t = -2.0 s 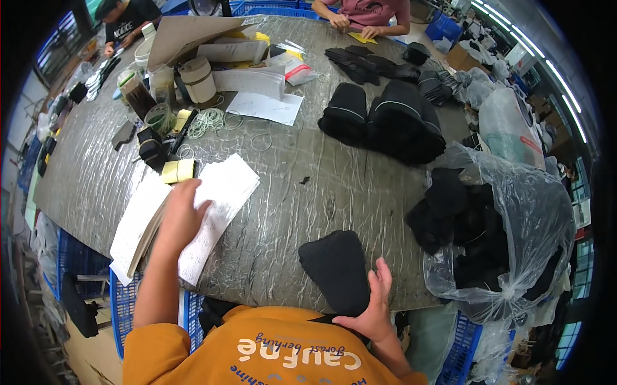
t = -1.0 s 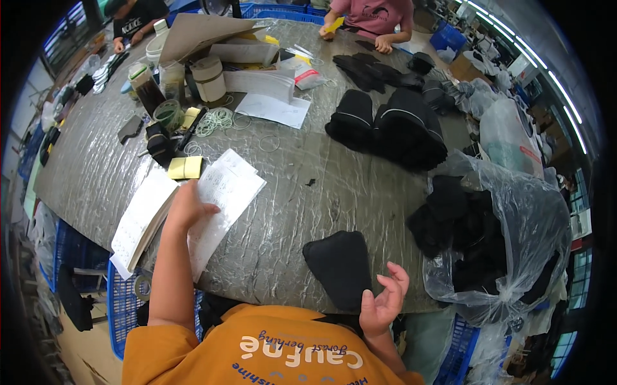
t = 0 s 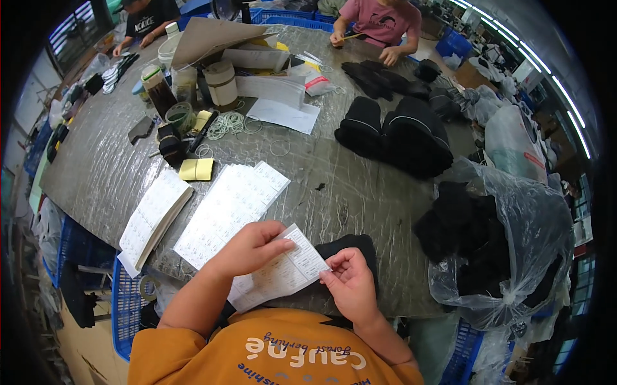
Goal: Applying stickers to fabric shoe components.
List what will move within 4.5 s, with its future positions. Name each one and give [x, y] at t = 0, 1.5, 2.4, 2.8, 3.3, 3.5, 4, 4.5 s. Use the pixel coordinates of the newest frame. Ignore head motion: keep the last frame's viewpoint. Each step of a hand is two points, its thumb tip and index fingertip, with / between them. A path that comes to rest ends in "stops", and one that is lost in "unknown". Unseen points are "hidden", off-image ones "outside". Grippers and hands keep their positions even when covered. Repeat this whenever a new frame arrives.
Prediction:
white sticker sheet: [280, 271] [260, 282] [261, 282] [264, 282] [280, 272] [272, 268] [313, 278] [303, 287]
black fabric shoe piece: [351, 248] [351, 248] [348, 273] [350, 274] [355, 276] [363, 275] [386, 256] [393, 257]
small white sticker: hidden [348, 265] [349, 261] [350, 259] [357, 254] [362, 255] [388, 245] [392, 246]
left hand: [288, 248]/[288, 248] [321, 307]/[317, 297] [325, 305]/[323, 295] [328, 302]/[325, 292] [338, 289]/[338, 280] [332, 290]/[328, 281] [326, 260]/[318, 260] [323, 269]/[316, 275]
right hand: [320, 272]/[328, 263] [357, 262]/[357, 260] [356, 259]/[369, 247] [361, 257]/[370, 243] [367, 252]/[371, 249] [381, 250]/[386, 249] [380, 255]/[386, 248] [332, 289]/[334, 288]

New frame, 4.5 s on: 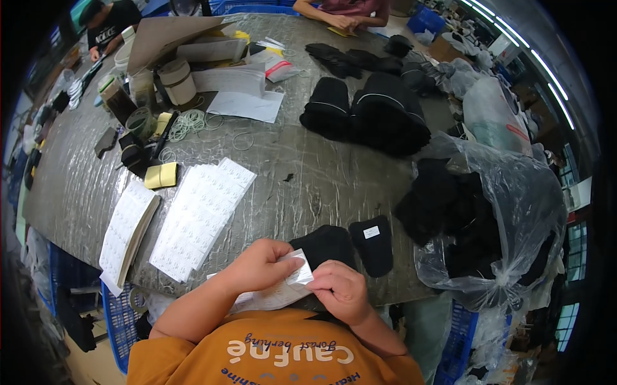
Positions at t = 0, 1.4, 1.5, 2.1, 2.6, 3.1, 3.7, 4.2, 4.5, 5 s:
white sticker sheet: [280, 287] [228, 282] [228, 283] [227, 285] [228, 284] [241, 274] [218, 275] [288, 285] [276, 297] [283, 296]
black fabric shoe piece: [326, 249] [326, 249] [326, 249] [300, 269] [310, 272] [321, 272] [368, 254] [371, 244] stops
small white sticker: hidden [315, 259] [315, 258] [315, 257] [317, 255] [318, 252] [368, 233] stops
left hand: [299, 265]/[293, 271] [291, 303]/[291, 292] [291, 304]/[292, 291] [291, 305]/[291, 294] [291, 302]/[291, 291] [306, 291]/[305, 280] [290, 280]/[286, 277] [296, 266]/[289, 267] [295, 273]/[285, 284] [288, 266]/[277, 271]
right hand: [311, 286]/[311, 285] [323, 254]/[325, 252] [323, 254]/[324, 252] [322, 257]/[327, 247] [323, 254]/[335, 241] [332, 249]/[338, 243] [383, 226]/[387, 226] [306, 279]/[316, 269] [303, 283]/[306, 279] [323, 278]/[328, 278]

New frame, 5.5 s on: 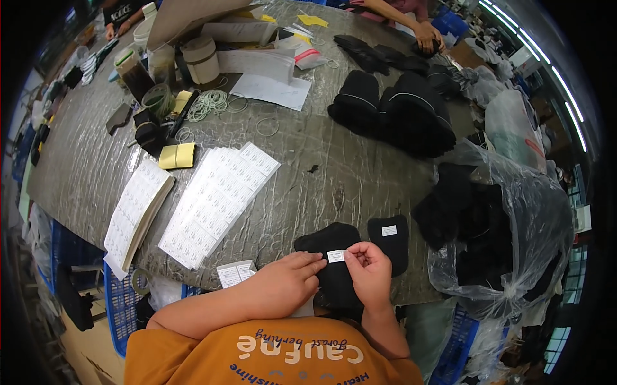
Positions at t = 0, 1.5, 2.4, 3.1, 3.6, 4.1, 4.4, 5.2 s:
white sticker sheet: [239, 275] [251, 273] [308, 285] [297, 293] [311, 308] stops
black fabric shoe piece: [334, 268] [341, 270] [393, 245] stops
small white sticker: [335, 256] [344, 245] [390, 233] stops
small white sticker: hidden hidden hidden [315, 283] [332, 254] stops
left hand: [312, 294]/[306, 285] [323, 281]/[322, 272] [318, 266]/[312, 264] [306, 265]/[303, 266] [303, 292]/[304, 281] stops
right hand: [343, 253]/[346, 252] [350, 244]/[358, 238] [363, 255]/[373, 245] [322, 285]/[328, 285] [342, 250]/[342, 249] stops

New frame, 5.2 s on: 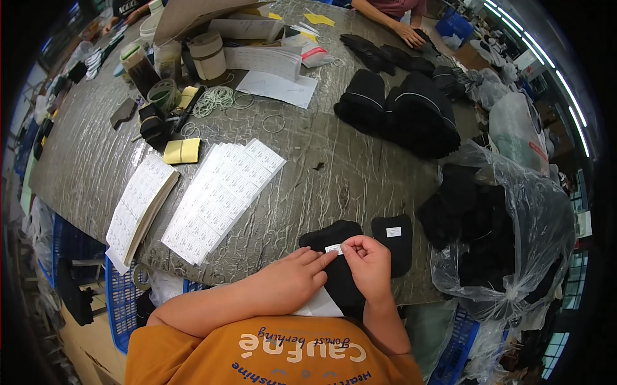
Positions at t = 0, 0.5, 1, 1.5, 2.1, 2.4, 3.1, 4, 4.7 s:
white sticker sheet: [318, 306] [320, 307] [321, 306] [321, 306] [327, 304] [331, 299] [315, 275] [307, 266] [292, 263]
black fabric shoe piece: [336, 267] [336, 267] [336, 267] [336, 265] [342, 264] [345, 263] [388, 245] [395, 245] [395, 245]
small white sticker: [335, 249] [338, 251] [335, 249] [336, 247] [338, 246] [343, 240] [393, 232] stops
left hand: [310, 291]/[311, 279] [312, 294]/[315, 279] [312, 292]/[314, 279] [308, 291]/[311, 277] [319, 284]/[318, 272] [325, 278]/[323, 266] [319, 254]/[314, 250] [306, 263]/[305, 249] [290, 243]/[280, 240]
right hand: [344, 246]/[343, 246] [347, 247]/[348, 247] [344, 247]/[345, 246] [344, 246]/[362, 230] [351, 241]/[360, 234] [354, 237]/[360, 239] [401, 233]/[409, 229] [316, 278]/[324, 255] [340, 266]/[345, 265]

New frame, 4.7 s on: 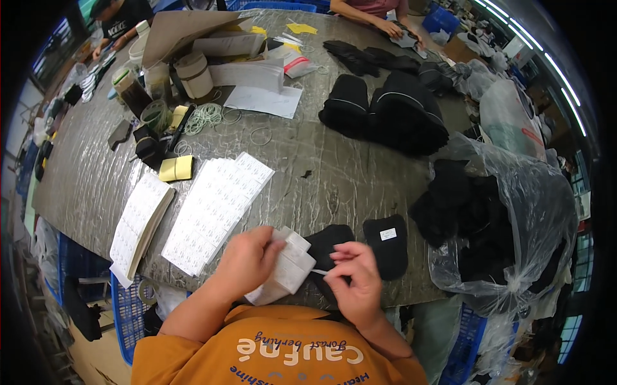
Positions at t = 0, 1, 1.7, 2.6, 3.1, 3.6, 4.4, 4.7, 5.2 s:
white sticker sheet: [284, 269] [243, 276] [245, 275] [259, 265] [302, 282] [306, 280] [289, 283] [301, 290] [250, 272]
black fabric shoe piece: [329, 250] [329, 250] [324, 267] [338, 267] [387, 252] [391, 248] stops
small white sticker: [319, 272] [324, 258] [327, 255] [335, 248] [388, 237] [396, 232] stops
left hand: [281, 251]/[272, 248] [311, 303]/[304, 289] [318, 297]/[309, 287] [318, 286]/[317, 273] [307, 269]/[319, 256] [309, 268]/[322, 252] [294, 269]/[287, 268] [302, 279]/[290, 279] [307, 296]/[306, 286]
right hand: [331, 270]/[335, 269] [335, 257]/[334, 257] [336, 254]/[341, 238] [349, 246]/[355, 244] [402, 234]/[406, 228] [402, 234]/[407, 225] [359, 263]/[366, 254] [322, 290]/[324, 287] [347, 252]/[348, 254]

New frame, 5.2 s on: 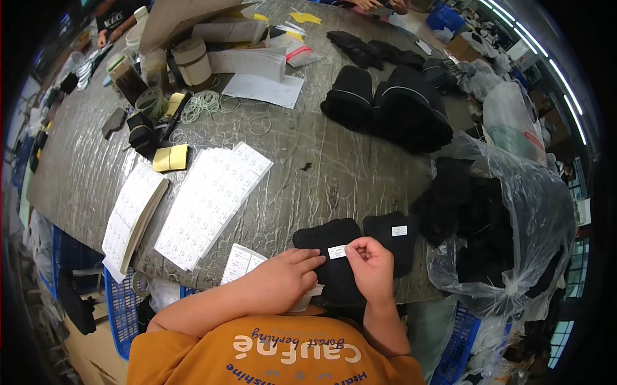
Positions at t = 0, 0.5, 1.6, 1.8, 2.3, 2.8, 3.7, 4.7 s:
white sticker sheet: [246, 267] [246, 265] [246, 265] [246, 265] [256, 259] [257, 253] [299, 286] [238, 266]
black fabric shoe piece: [334, 264] [334, 264] [334, 260] [333, 261] [340, 261] [372, 258] [393, 242] [393, 242]
small white sticker: [336, 252] [333, 249] [335, 247] [333, 247] [337, 244] [373, 242] [398, 230] [398, 230]
left hand: [305, 293]/[303, 282] [305, 293]/[307, 279] [304, 291]/[305, 278] [304, 290]/[306, 277] [318, 292]/[313, 273] [304, 280]/[307, 271] [303, 273]/[310, 262] [304, 290]/[298, 283]
right hand: [346, 248]/[347, 250] [342, 247]/[343, 248] [341, 246]/[356, 235] [342, 245]/[357, 234] [351, 241]/[359, 243] [392, 236]/[397, 239] [340, 266]/[355, 241] [341, 244]/[340, 246]

